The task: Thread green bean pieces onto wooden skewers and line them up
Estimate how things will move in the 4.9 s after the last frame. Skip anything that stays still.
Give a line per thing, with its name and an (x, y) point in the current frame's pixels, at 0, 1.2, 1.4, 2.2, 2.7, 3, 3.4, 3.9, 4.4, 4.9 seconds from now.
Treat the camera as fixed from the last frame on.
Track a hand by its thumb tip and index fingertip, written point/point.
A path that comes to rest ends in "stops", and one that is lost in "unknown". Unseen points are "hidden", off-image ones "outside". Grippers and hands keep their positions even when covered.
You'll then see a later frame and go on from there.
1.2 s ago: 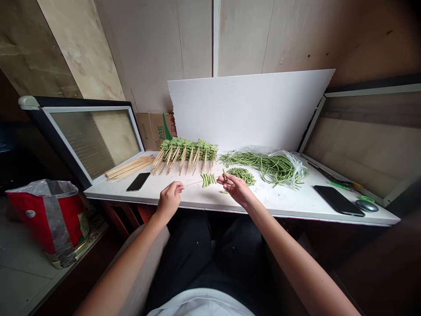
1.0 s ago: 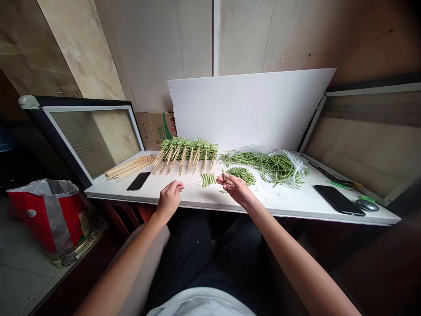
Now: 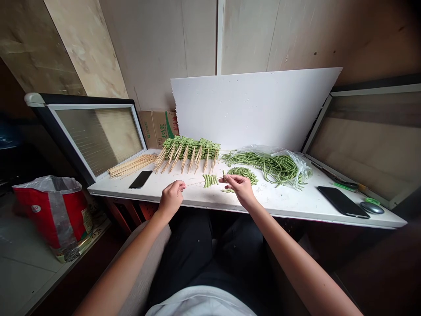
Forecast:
short green bean piece: (224, 176) (215, 178) (217, 179) hidden hidden hidden hidden hidden hidden hidden
short green bean piece: hidden (233, 190) (232, 188) (225, 178) (225, 178) (225, 178) (225, 178) (220, 181) (215, 177) (215, 179)
right hand: (226, 176)/(223, 178) (234, 191)/(234, 191) unknown

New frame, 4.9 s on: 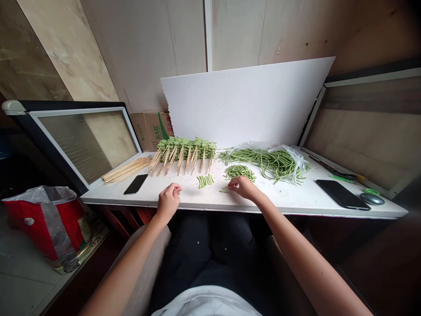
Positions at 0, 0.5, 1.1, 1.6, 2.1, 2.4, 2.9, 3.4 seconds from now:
wooden skewer loaded with green bean pieces: (202, 183) (205, 173) (207, 170) (207, 172) (207, 172) (206, 173) (205, 173) (203, 170)
short green bean piece: (229, 188) (225, 167) (224, 164) (222, 167) (221, 168) (220, 169) (218, 169) (216, 167)
left hand: (176, 190)/(181, 190) (181, 181)/(184, 182) (184, 178)/(188, 179) (182, 179)/(187, 179) (181, 181)/(187, 180) (179, 181)/(186, 179) (178, 181)/(185, 180) (176, 176)/(182, 176)
right hand: (228, 189)/(229, 188) (228, 166)/(224, 167) (226, 164)/(223, 164) (225, 165)/(221, 166) (223, 166)/(221, 167) (222, 168)/(220, 169) (220, 170)/(219, 171) (216, 170)/(216, 169)

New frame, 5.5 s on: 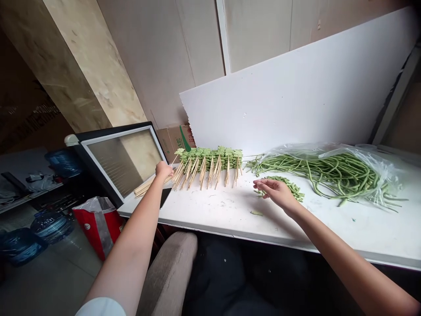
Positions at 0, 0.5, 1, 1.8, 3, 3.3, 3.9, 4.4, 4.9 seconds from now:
thin wooden skewer: hidden hidden hidden hidden (146, 190) (148, 188) (187, 142) (231, 181) (231, 184)
short green bean piece: (257, 213) (257, 213) (257, 213) (250, 210) (245, 202) (248, 197) (274, 171) (296, 166) (298, 160)
right hand: (256, 182)/(253, 184) (258, 182)/(254, 183) (255, 186)/(253, 188) (248, 209)/(250, 207) (242, 205)/(247, 203) (247, 200)/(251, 198) (278, 171)/(273, 170) (294, 167)/(294, 165) (302, 160)/(291, 161)

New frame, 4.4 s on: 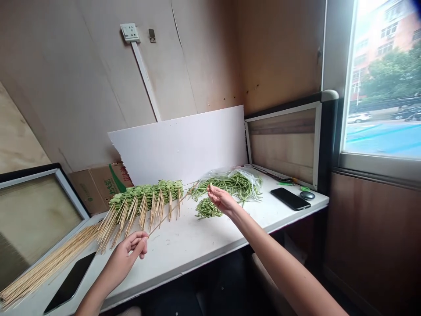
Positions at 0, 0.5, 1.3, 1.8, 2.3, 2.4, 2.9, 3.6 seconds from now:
short green bean piece: (210, 187) (210, 183) (206, 187) (206, 189) (204, 190) (204, 190) (202, 192) (199, 194)
right hand: (209, 188)/(210, 187) (211, 183)/(207, 184) (207, 187)/(205, 187) (207, 188)/(206, 188) (207, 189)/(205, 188) (207, 189)/(205, 188) (203, 192)/(202, 190) (199, 192)/(196, 194)

